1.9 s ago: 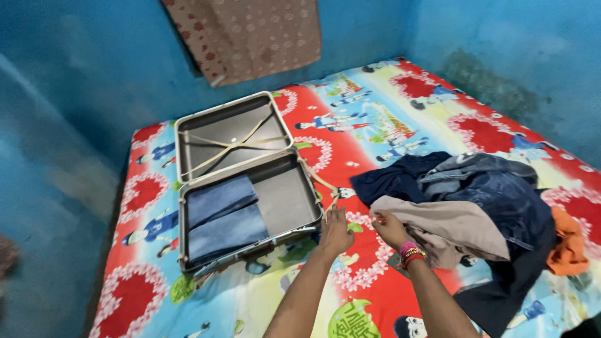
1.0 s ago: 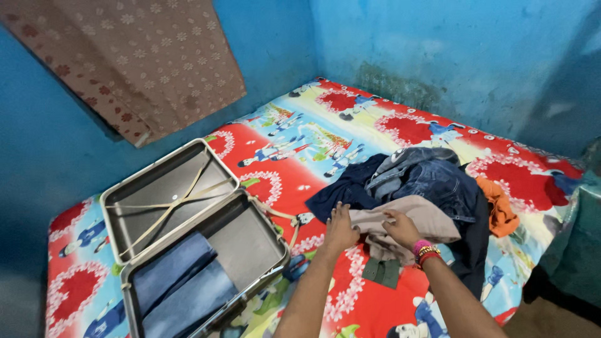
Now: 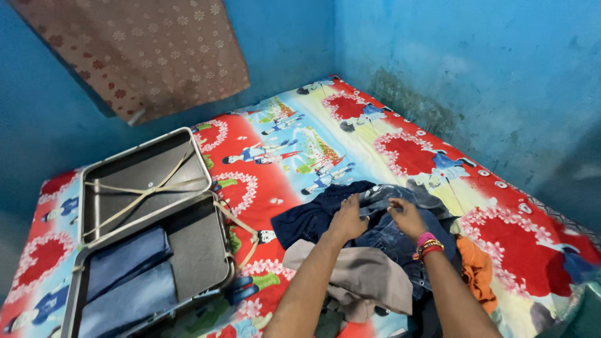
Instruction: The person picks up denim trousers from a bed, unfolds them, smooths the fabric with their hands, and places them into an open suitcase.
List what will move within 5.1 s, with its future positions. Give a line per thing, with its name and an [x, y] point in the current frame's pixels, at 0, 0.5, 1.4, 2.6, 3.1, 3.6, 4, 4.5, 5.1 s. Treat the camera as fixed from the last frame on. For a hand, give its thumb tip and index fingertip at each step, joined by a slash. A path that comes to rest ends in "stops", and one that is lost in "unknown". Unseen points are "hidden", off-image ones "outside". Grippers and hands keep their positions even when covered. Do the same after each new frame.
faded blue patched jeans: [390, 200] [379, 200] [379, 214] [357, 207] [372, 246] [333, 256] [300, 254] [277, 294] [253, 298]
left hand: [367, 219]/[356, 194] [364, 191]/[353, 171] [348, 202]/[339, 185] [305, 142]/[307, 134] [286, 303]/[295, 280] [276, 265]/[286, 246] [210, 263]/[221, 257] [191, 273]/[213, 266] [144, 287]/[161, 289]
right hand: [389, 210]/[390, 201] [379, 185]/[379, 177] [373, 195]/[376, 191] [417, 199]/[419, 196] [389, 220]/[393, 213] [291, 295]/[289, 282] [331, 311]/[347, 304] [253, 334]/[260, 328] [203, 302]/[213, 293]

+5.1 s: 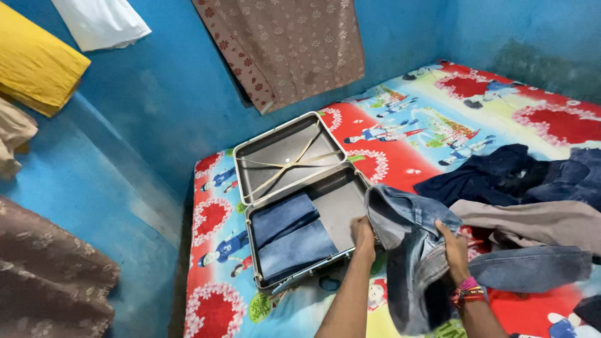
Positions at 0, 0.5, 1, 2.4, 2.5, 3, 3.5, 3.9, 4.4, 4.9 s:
faded blue patched jeans: [423, 253] [410, 279] [420, 286] [389, 316] [390, 317] [400, 317] [395, 313] [387, 321] stops
left hand: [368, 213]/[376, 218] [389, 253]/[368, 237] [379, 278]/[365, 260] outside outside outside [340, 332]/[336, 329] [336, 337]/[334, 337] outside outside
right hand: [437, 220]/[437, 218] [407, 253]/[411, 248] [391, 262]/[390, 266] outside/[356, 332] outside/[358, 334] outside outside/[361, 336] outside/[343, 333] outside outside/[346, 333]

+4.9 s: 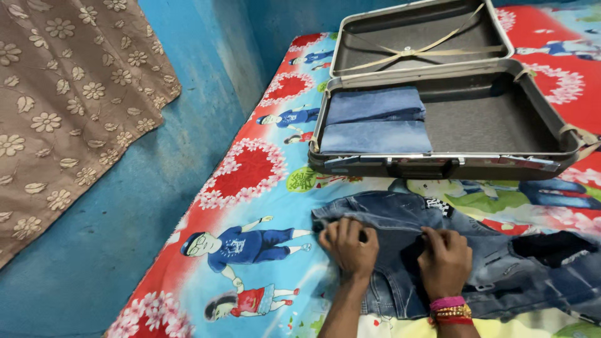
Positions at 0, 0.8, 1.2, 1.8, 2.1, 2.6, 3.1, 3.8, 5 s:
faded blue patched jeans: [470, 258] [480, 258] [514, 264] stops
left hand: [364, 226]/[362, 229] [364, 239]/[359, 236] outside outside outside outside outside outside outside
right hand: [426, 247]/[422, 231] [421, 243]/[423, 234] [542, 313]/[563, 291] outside outside outside outside outside outside/[491, 302]

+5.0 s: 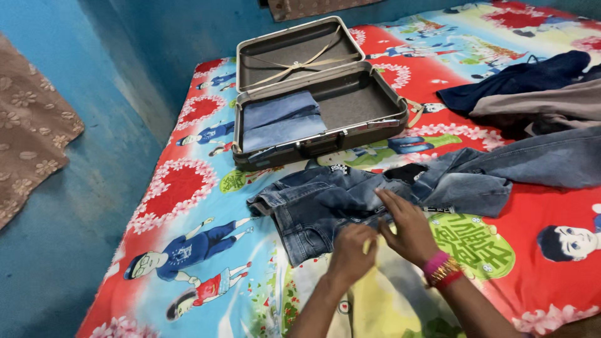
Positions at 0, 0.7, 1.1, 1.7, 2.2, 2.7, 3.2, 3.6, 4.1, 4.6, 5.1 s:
faded blue patched jeans: [404, 191] [388, 197] [390, 195] [389, 194] [387, 196] [373, 197] [355, 204] [369, 207] [376, 207] [383, 219] [373, 220]
left hand: [376, 240]/[379, 231] [297, 220]/[277, 218] [295, 205]/[279, 205] [298, 201]/[277, 196] [295, 200]/[278, 196] [295, 200]/[276, 191] [255, 204]/[255, 198] [295, 204]/[287, 189] [337, 230]/[332, 209] [389, 234]/[391, 230] [413, 204]/[411, 187]
right hand: [379, 223]/[375, 193] [342, 223]/[343, 200] [345, 218]/[346, 198] [342, 218]/[351, 185] [342, 214]/[348, 187] [313, 186]/[314, 155] [280, 209]/[271, 195] [311, 214]/[306, 201] [400, 195]/[417, 196] [426, 187]/[432, 171] [440, 196]/[456, 190]

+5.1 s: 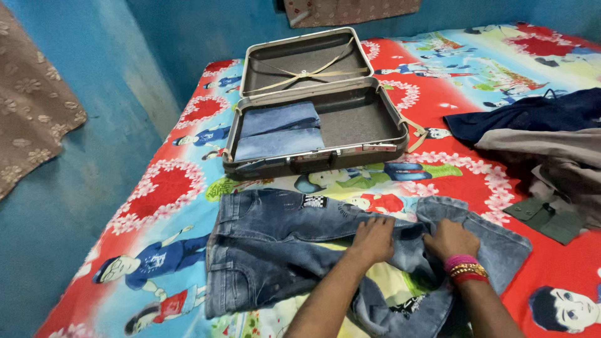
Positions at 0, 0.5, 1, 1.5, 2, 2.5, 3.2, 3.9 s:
faded blue patched jeans: [352, 249] [349, 241] [337, 228] [336, 224] [340, 226] [341, 222] [335, 218] [327, 221]
left hand: [390, 242]/[392, 223] [372, 201]/[367, 196] [372, 228]/[381, 208] [378, 225]/[381, 208] [388, 233]/[387, 217] [377, 197]/[372, 182] [389, 189]/[392, 182] [394, 205]/[412, 194]
right hand: [421, 236]/[440, 232] [465, 171]/[466, 184] [479, 183]/[476, 177] [472, 149]/[479, 142] [486, 186]/[498, 184] [471, 186]/[483, 182] [493, 188]/[503, 171] [475, 206]/[482, 191]

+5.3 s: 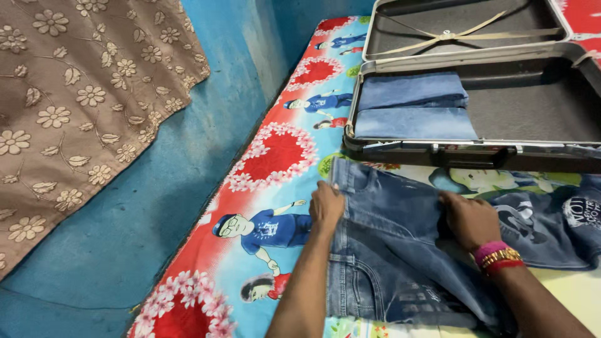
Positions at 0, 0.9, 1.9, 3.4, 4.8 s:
faded blue patched jeans: [441, 239] [418, 238] [389, 265] [425, 251] [509, 290]
left hand: [337, 187]/[326, 190] [304, 197]/[282, 191] [270, 241]/[255, 242] [365, 290]/[354, 264] outside/[529, 323]
right hand: [448, 207]/[442, 193] [436, 222]/[439, 200] [382, 249]/[366, 236] [436, 266]/[439, 265] outside/[566, 336]

